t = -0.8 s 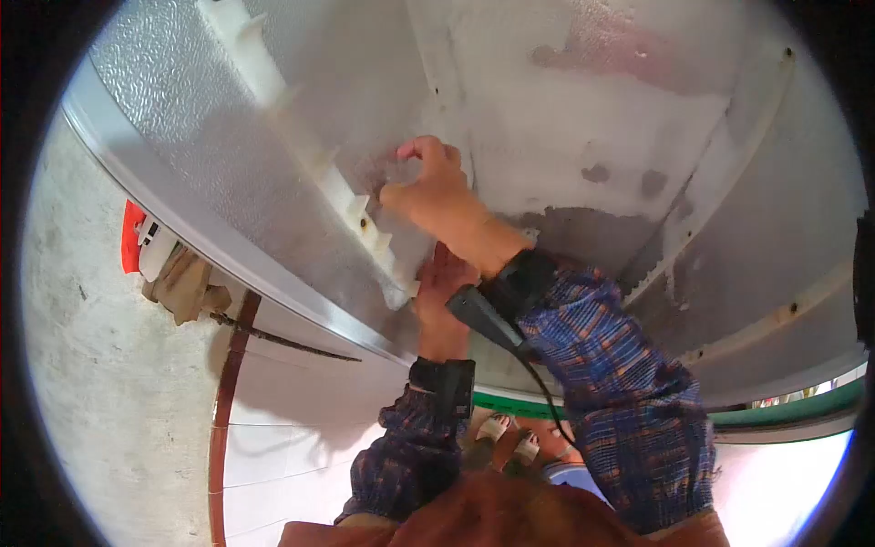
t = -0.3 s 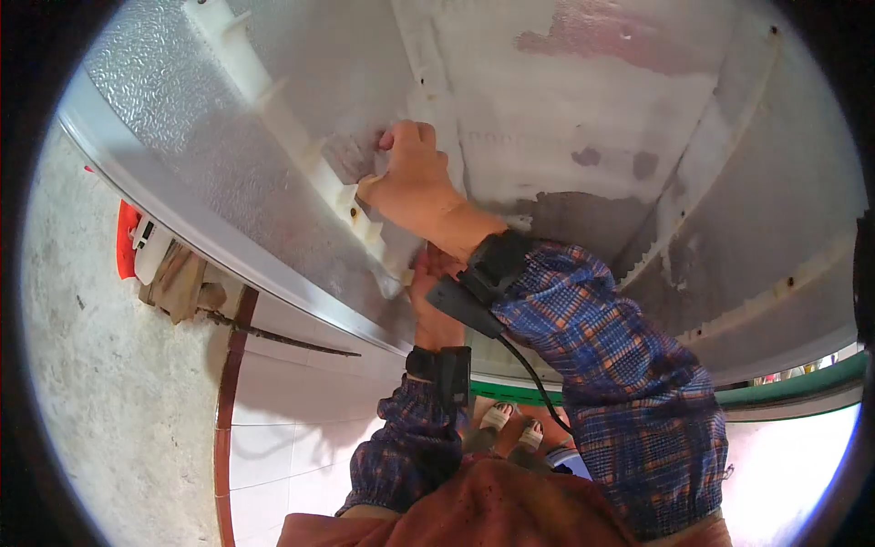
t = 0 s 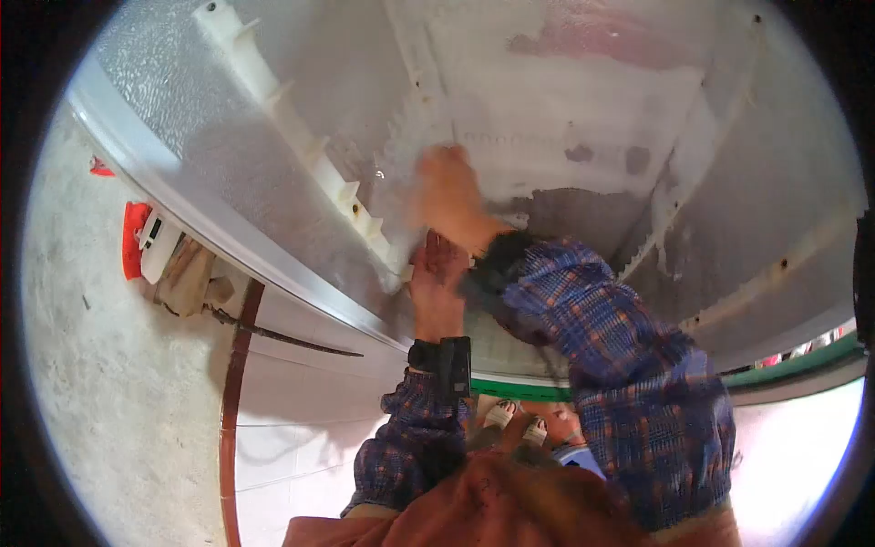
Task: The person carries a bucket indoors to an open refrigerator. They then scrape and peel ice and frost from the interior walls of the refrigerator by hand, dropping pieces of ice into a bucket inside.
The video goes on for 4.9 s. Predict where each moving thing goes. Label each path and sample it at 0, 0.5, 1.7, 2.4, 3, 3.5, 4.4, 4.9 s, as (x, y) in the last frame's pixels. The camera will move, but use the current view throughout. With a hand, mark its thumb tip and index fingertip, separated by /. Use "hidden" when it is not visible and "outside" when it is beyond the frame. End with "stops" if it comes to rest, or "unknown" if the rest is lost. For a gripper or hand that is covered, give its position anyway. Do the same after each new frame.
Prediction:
left hand: (433, 249)/(434, 234) (436, 270)/(442, 270) (428, 201)/(449, 196) (432, 198)/(449, 194) (432, 209)/(448, 203) (442, 273)/(464, 274) (410, 349)/(403, 367) (388, 330)/(388, 359)
right hand: (413, 188)/(426, 166) (445, 227)/(438, 233) (400, 112)/(408, 84) (399, 121)/(409, 92) (435, 64)/(428, 48) (440, 67)/(427, 43) outside outside

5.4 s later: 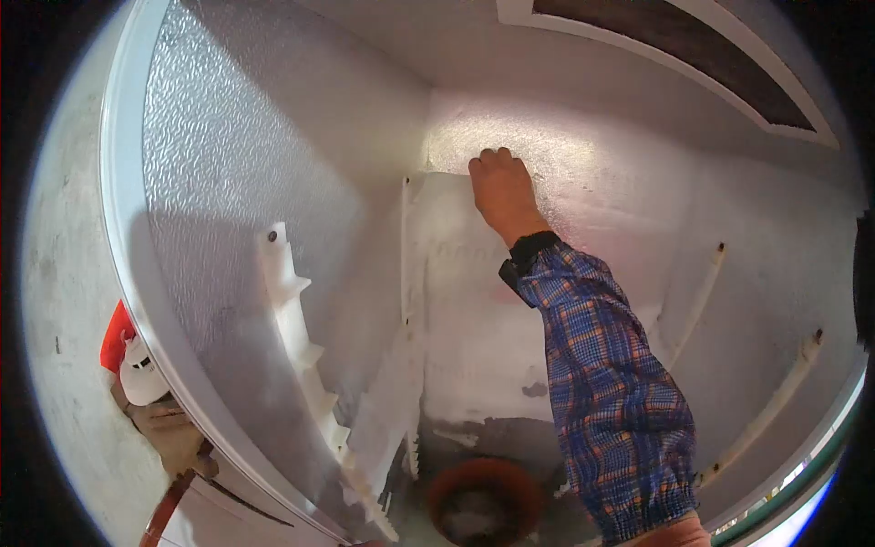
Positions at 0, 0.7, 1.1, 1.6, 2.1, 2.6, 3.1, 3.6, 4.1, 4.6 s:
left hand: outside (471, 346)/(474, 350) (499, 217)/(496, 204) (458, 172)/(463, 163) (456, 171)/(470, 159) (464, 164)/(472, 155) (463, 164)/(471, 155) (463, 164)/(474, 152) (455, 168)/(469, 158) (492, 308)/(494, 286)
right hand: (484, 173)/(481, 168) (479, 168)/(479, 165) (553, 194)/(555, 182) (517, 252)/(509, 255) (484, 232)/(477, 227) (490, 219)/(481, 221) (472, 230)/(485, 225) (463, 235)/(478, 231) (501, 280)/(498, 278) (524, 282)/(517, 278)

